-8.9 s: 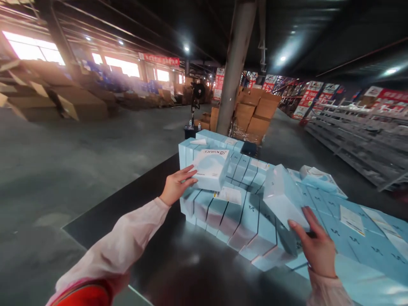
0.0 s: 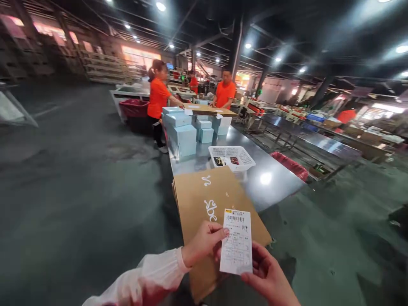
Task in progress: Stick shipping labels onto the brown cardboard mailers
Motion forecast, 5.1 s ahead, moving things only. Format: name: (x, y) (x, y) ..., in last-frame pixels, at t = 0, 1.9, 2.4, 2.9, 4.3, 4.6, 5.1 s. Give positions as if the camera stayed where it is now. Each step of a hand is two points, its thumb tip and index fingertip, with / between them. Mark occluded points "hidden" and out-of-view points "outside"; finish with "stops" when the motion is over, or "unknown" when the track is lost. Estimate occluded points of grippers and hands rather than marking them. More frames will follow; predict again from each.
strip of shipping labels: (237, 242) (219, 209) (215, 209) stops
left hand: (234, 229)/(230, 244) (217, 202)/(214, 216) (214, 203)/(200, 214) (219, 211)/(216, 209) stops

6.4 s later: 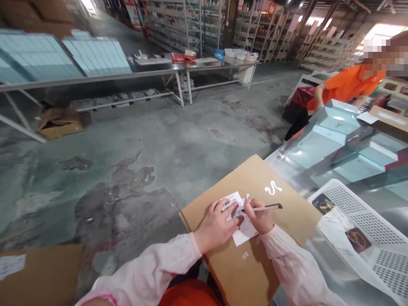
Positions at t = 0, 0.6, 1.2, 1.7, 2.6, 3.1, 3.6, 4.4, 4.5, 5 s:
strip of shipping labels: (239, 219) (239, 220) (240, 220) (240, 220) (241, 220) (241, 223) (239, 231) outside outside outside
pen: (261, 208) (261, 207) (266, 207) (264, 206) (266, 206) (299, 213) (377, 243) hidden hidden hidden
left hand: (238, 226)/(240, 220) (238, 226)/(240, 220) (238, 226)/(242, 219) (238, 226)/(242, 219) (239, 226)/(242, 220) (237, 227)/(245, 222) (233, 235)/(242, 229) (244, 279)/(242, 267) outside outside
right hand: (246, 202)/(244, 207) (247, 199)/(250, 212) (250, 198)/(254, 213) (248, 199)/(250, 210) (250, 198)/(252, 210) (286, 204)/(290, 216) (354, 230)/(363, 233) outside outside outside

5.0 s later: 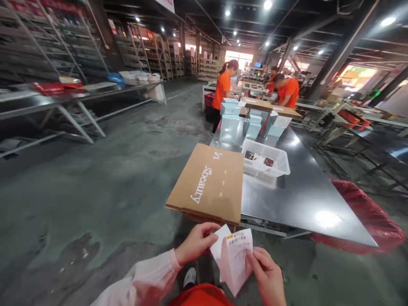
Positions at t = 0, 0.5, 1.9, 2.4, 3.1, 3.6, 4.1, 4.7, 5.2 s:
strip of shipping labels: (234, 257) (217, 275) (183, 215) (200, 213) (212, 228) (210, 235) (199, 228) (166, 226) (187, 202)
brown Sbeauty cardboard mailer: (209, 181) (209, 181) (209, 181) (240, 179) (274, 208) stops
brown cardboard mailer with block print: hidden hidden hidden (215, 181) (215, 181) (215, 181) (215, 181) (215, 181) (229, 181)
white shipping label: hidden hidden (218, 184) (243, 190) (273, 212) stops
white shipping label: hidden hidden hidden hidden hidden hidden hidden (197, 189) (224, 189)
left hand: (220, 236)/(221, 230) (218, 244)/(222, 244) (183, 192)/(189, 191) (203, 183)/(205, 177) (195, 172)/(200, 190) (212, 222)/(211, 222) (205, 225)/(207, 219) (167, 208)/(175, 212) (188, 179)/(194, 184)
right hand: (247, 254)/(246, 256) (215, 268)/(212, 260) (203, 204)/(205, 189) (268, 209)/(271, 200) (227, 239)/(216, 225) (210, 218)/(214, 208) (206, 183)/(208, 185) (190, 240)/(181, 221) (254, 205)/(255, 197)

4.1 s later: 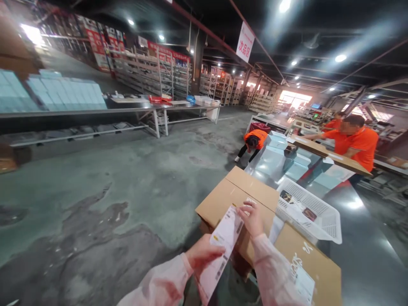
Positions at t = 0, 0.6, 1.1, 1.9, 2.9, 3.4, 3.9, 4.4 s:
strip of shipping labels: (219, 252) (193, 232) (218, 218) (230, 258) (197, 233) (217, 222) (251, 230) (233, 255)
brown cardboard mailer with block print: (236, 207) (236, 207) (258, 216) (311, 281) (311, 281) (311, 281) hidden hidden
brown cardboard mailer with block print: hidden hidden hidden (244, 207) (244, 207) (258, 212) (330, 285) (336, 299)
white shipping label: hidden (229, 210) (252, 223) (300, 289) (300, 289) (300, 289) hidden hidden
white shipping label: hidden hidden hidden hidden (231, 210) (248, 217) (325, 287) outside
left hand: (229, 252)/(229, 247) (200, 215)/(202, 223) (226, 197)/(228, 203) (237, 240)/(235, 241) (202, 221)/(202, 227) (229, 194)/(227, 200) (254, 229)/(248, 228) (242, 235)/(238, 238)
right hand: (237, 208)/(237, 211) (206, 259)/(204, 235) (285, 261)/(286, 252) (237, 245)/(235, 238) (208, 249)/(207, 225) (266, 240)/(271, 235) outside (241, 243)/(240, 234)

